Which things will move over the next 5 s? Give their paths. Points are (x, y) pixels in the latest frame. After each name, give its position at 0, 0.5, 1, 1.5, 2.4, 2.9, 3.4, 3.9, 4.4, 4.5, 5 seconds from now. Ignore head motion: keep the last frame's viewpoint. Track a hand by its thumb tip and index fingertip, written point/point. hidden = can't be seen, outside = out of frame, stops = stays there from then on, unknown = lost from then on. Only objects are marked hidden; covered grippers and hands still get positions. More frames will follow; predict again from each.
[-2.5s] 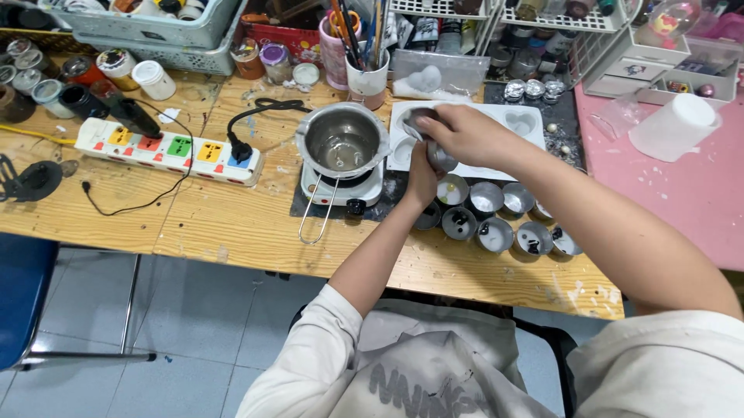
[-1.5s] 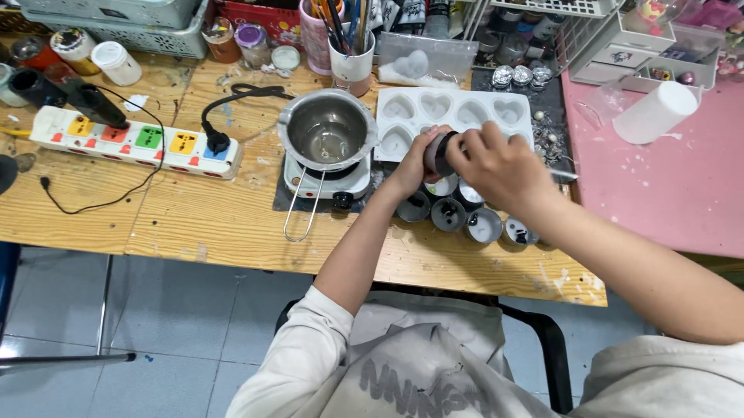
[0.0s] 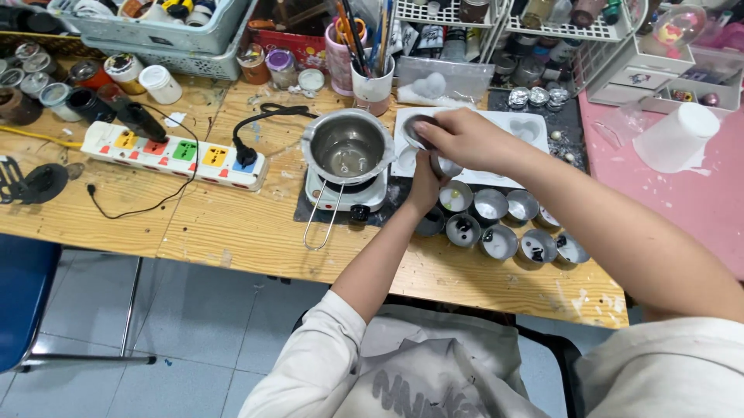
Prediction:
metal spoon: (428, 128) (396, 115) (460, 129) (470, 171) (480, 173) (457, 131) (386, 118) (462, 157) (473, 169) (476, 169) (463, 153)
small round metal tin: (445, 165) (446, 168) (454, 169) (464, 174) (473, 174) (448, 158) (449, 167) (454, 164) (465, 175) (466, 175) (446, 154)
left hand: (422, 147)/(444, 155) (429, 139)/(453, 153) (440, 143)/(462, 168) (458, 145)/(468, 171) (465, 152)/(472, 166) (426, 143)/(446, 141) (440, 143)/(452, 148) (445, 140)/(472, 150) (453, 150)/(467, 167) (457, 152)/(467, 167) (425, 139)/(451, 140)
right hand: (418, 129)/(434, 147) (380, 132)/(406, 111) (471, 136)/(470, 124) (494, 179)/(488, 168) (479, 180)/(482, 182) (450, 131)/(465, 158) (387, 117)/(381, 107) (490, 167)/(479, 153) (488, 187)/(482, 180) (481, 181)/(478, 183) (462, 158)/(466, 181)

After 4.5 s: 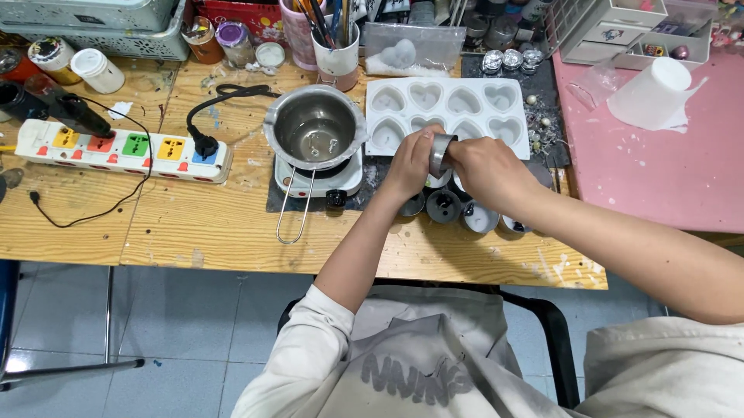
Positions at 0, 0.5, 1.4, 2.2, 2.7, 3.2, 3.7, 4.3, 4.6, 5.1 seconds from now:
metal spoon: (450, 147) (436, 131) (444, 87) (515, 216) (638, 187) (626, 177) (574, 162) (520, 142) (515, 152) (521, 158)
small round metal tin: (441, 154) (418, 133) (428, 116) (474, 203) (603, 172) (592, 170) (540, 180) stops
small round metal tin: (533, 180) (533, 180) (533, 180) (533, 180) (548, 177) (548, 162) (447, 168) (462, 136) (456, 148) (459, 148)
left hand: (429, 130)/(441, 145) (394, 118)/(422, 118) (421, 117)/(416, 100) (485, 230)/(486, 183) (539, 188)/(540, 186) (548, 174)/(558, 165) (448, 201)/(457, 187) (475, 153)/(471, 132) (474, 155)/(465, 138) (475, 148)/(469, 133)
right hand: (456, 160)/(454, 162) (435, 136)/(441, 161) (433, 106)/(442, 88) (494, 212)/(507, 217) (622, 184)/(629, 192) (613, 184)/(617, 179) (564, 166)/(581, 168) (490, 143)/(484, 139) (483, 156)/(482, 147) (487, 159)/(487, 147)

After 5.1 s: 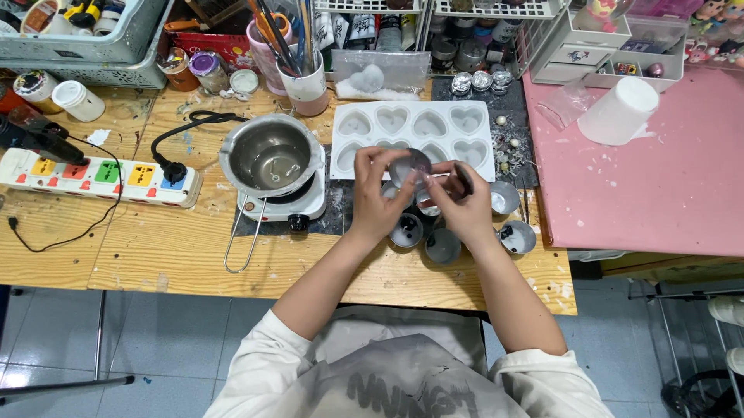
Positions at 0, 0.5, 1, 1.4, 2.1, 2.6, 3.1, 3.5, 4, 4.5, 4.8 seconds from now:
metal spoon: (463, 180) (463, 189) (449, 195) (498, 167) (517, 148) (437, 199) (448, 197) (538, 146) (515, 152) (435, 204) (430, 202)
small round metal tin: (409, 170) (417, 179) (425, 176) (412, 167) (414, 167) (423, 173) (414, 173) (409, 170) (412, 170) (423, 175) (422, 175)
left hand: (414, 171)/(406, 158) (423, 178)/(419, 151) (416, 178)/(429, 152) (402, 162)/(413, 145) (397, 157)/(418, 149) (414, 172)/(426, 155) (401, 169)/(416, 150) (418, 171)/(415, 154) (398, 160)/(417, 154) (411, 168)/(426, 157) (414, 169)/(427, 156)
right hand: (429, 181)/(430, 170) (433, 182)/(457, 180) (434, 178)/(435, 165) (485, 157)/(485, 145) (501, 147)/(506, 133) (436, 192)/(425, 171) (441, 180)/(436, 164) (522, 140)/(529, 134) (498, 148)/(505, 139) (436, 194)/(423, 173) (434, 190)/(426, 172)

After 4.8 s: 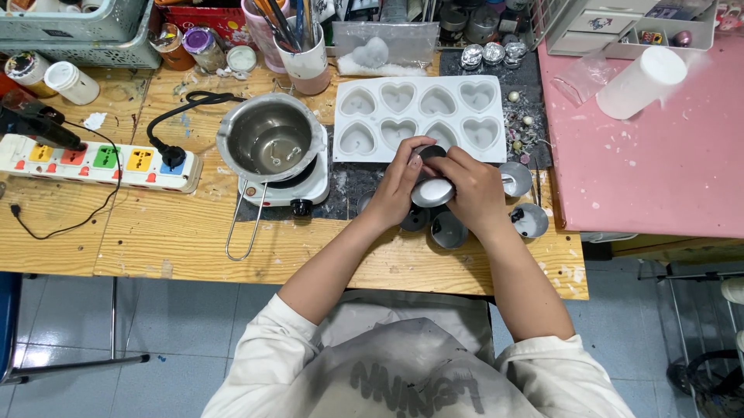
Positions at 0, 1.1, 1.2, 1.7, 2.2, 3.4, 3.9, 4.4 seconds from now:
metal spoon: (436, 192) (489, 148) (461, 164) (399, 156) (391, 158) (384, 157) (382, 163) (389, 170)
small round metal tin: (428, 160) (408, 152) (405, 152) (390, 155) (383, 157) (387, 158) (384, 163) (394, 165)
left hand: (418, 157)/(432, 142) (382, 146)/(406, 124) (378, 145)/(406, 128) (363, 154)/(386, 133) (355, 155)/(380, 134) (358, 147)/(391, 135) (355, 148)/(390, 145) (372, 142)/(401, 148)
right hand: (440, 179)/(431, 160) (478, 150)/(488, 144) (465, 161)/(460, 159) (424, 170)/(419, 159) (412, 170)/(412, 165) (411, 167)/(413, 159) (401, 173)/(402, 166) (418, 184)/(416, 176)

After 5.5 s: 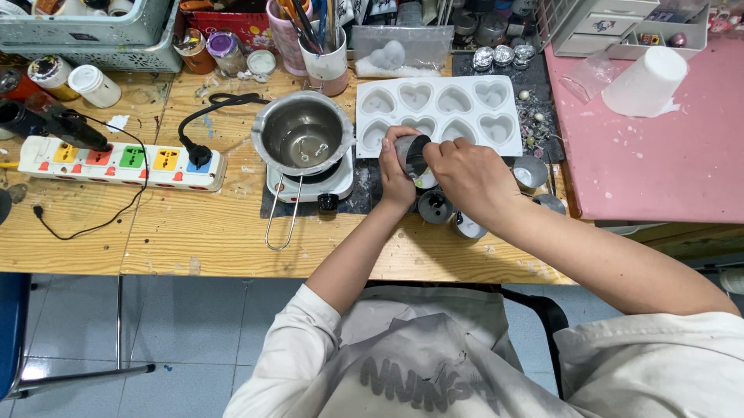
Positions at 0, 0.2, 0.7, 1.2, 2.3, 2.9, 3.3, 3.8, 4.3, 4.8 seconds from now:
metal spoon: (421, 153) (424, 155) (429, 144) (390, 108) (340, 98) (333, 99) (335, 96) (418, 131) (417, 151) (419, 159)
left hand: (383, 139)/(414, 138) (389, 143)/(420, 140) (396, 133)/(417, 128) (384, 129)/(411, 136) (392, 131)/(414, 136) (409, 135)/(418, 149) (396, 133)/(421, 136) (384, 132)/(414, 123) (394, 132)/(424, 132) (400, 137)/(427, 150)
right hand: (449, 166)/(447, 160) (448, 172)/(444, 162) (423, 151)/(438, 162) (387, 119)/(412, 134) (321, 108)/(362, 88) (314, 123)/(366, 91) (343, 103)/(351, 69) (438, 130)/(447, 122) (453, 156)/(447, 144) (446, 172)/(441, 160)

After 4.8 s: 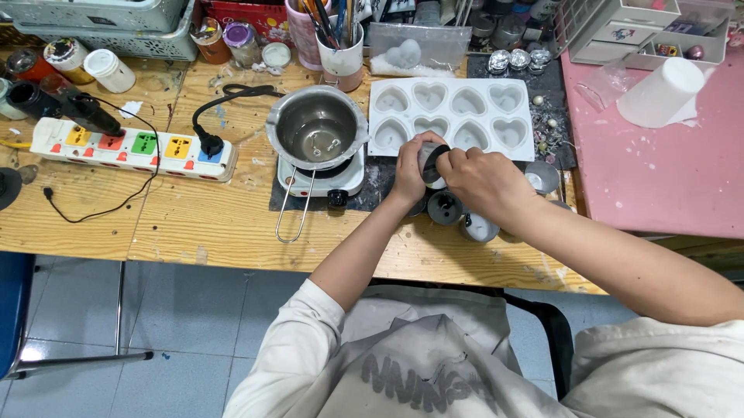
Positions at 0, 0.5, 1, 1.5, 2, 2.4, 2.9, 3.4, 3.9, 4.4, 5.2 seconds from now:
metal spoon: (436, 160) (441, 156) (357, 106) (401, 106) (430, 146) (435, 155) (434, 153) (439, 151) (435, 133) (353, 103) (432, 146)
small round metal tin: (432, 164) (433, 155) (426, 158) (427, 142) (426, 148) (428, 158) (427, 155) (432, 154) (425, 144) (426, 147) (427, 151)
left hand: (418, 137)/(443, 152) (409, 139)/(439, 140) (408, 139)/(425, 137) (400, 126)/(433, 126) (399, 134)/(431, 132) (404, 145)/(434, 143) (404, 134)/(434, 142) (414, 129)/(440, 145) (401, 127)/(430, 130) (423, 139)/(434, 137) (399, 135)/(432, 134)
right hand: (462, 175)/(459, 163) (440, 160)/(449, 166) (343, 115)/(376, 105) (424, 110)/(427, 101) (465, 154)/(465, 147) (460, 164)/(462, 160) (458, 168)/(456, 164) (460, 168)/(456, 163) (436, 138)/(443, 147) (338, 115)/(354, 85) (461, 156)/(460, 149)

